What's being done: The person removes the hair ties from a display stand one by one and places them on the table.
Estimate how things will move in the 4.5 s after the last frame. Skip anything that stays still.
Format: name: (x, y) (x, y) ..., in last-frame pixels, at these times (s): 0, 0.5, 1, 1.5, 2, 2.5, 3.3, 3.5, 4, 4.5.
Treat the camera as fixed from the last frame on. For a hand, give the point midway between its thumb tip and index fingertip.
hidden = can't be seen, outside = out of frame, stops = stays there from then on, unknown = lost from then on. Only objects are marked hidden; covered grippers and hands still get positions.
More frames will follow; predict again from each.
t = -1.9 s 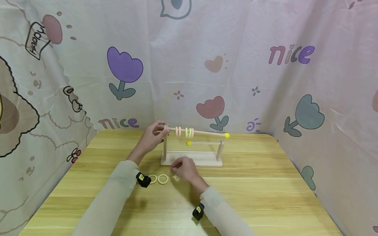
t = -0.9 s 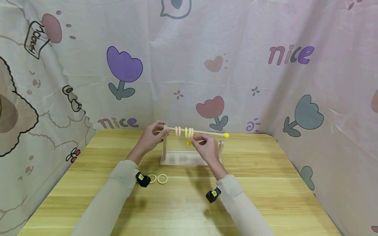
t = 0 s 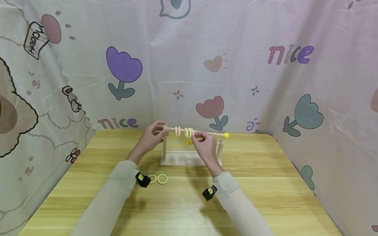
peach hair tie: (193, 132) (197, 133) (203, 133) (208, 134) (214, 134) (218, 134) (221, 136) (222, 135) (224, 135) (227, 135)
right hand: (189, 136) (195, 135) (203, 135) (208, 136) (214, 135) (218, 135) (221, 136) (222, 137) (225, 137) (227, 137)

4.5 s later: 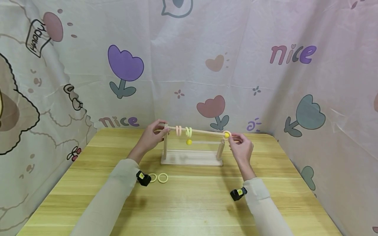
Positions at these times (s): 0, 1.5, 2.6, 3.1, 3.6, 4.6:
peach hair tie: (227, 135) (235, 143) (226, 151) (225, 153) (224, 155) (208, 159)
right hand: (228, 137) (236, 144) (227, 154) (225, 156) (224, 157) (208, 160)

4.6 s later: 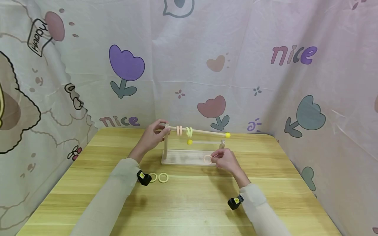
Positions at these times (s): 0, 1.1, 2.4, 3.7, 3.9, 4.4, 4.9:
peach hair tie: (208, 159) (193, 165) (176, 174) (172, 177) stops
right hand: (208, 160) (193, 165) (175, 174) (175, 174) (179, 171) (185, 158) (189, 148)

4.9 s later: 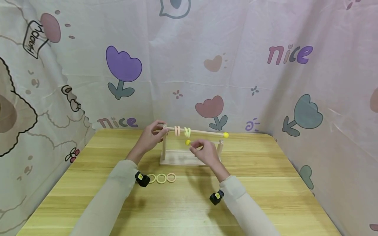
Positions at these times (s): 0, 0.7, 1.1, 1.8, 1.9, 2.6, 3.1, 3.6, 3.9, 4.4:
pale yellow hair tie: (189, 132) (189, 132) (189, 132) (189, 132) (190, 132) (194, 133) (198, 133) (205, 134) (209, 135) (214, 136)
right hand: (187, 148) (187, 139) (185, 137) (184, 135) (185, 135) (190, 135) (196, 134) (204, 135) (208, 135) (214, 136)

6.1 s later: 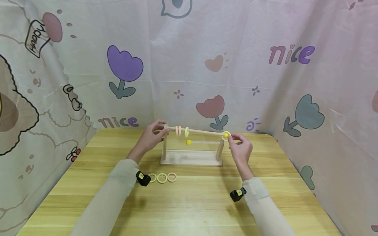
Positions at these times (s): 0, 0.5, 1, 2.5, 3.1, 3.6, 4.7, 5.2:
pale yellow hair tie: (226, 136) (227, 136) (228, 136) (229, 141) (229, 145) (224, 149) (204, 162) (199, 164)
right hand: (227, 136) (229, 135) (230, 136) (232, 140) (231, 145) (226, 148) (203, 161) (197, 163)

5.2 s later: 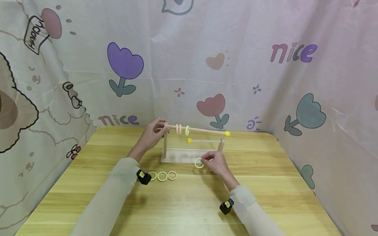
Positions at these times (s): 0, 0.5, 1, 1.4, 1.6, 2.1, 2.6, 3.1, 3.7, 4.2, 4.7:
pale yellow hair tie: (200, 163) (194, 165) (190, 167) (187, 169) (186, 169) (184, 171) (183, 174) stops
right hand: (198, 161) (192, 164) (187, 166) (185, 167) (183, 168) (180, 170) (180, 172) (179, 173) (184, 163) (190, 145) (186, 135)

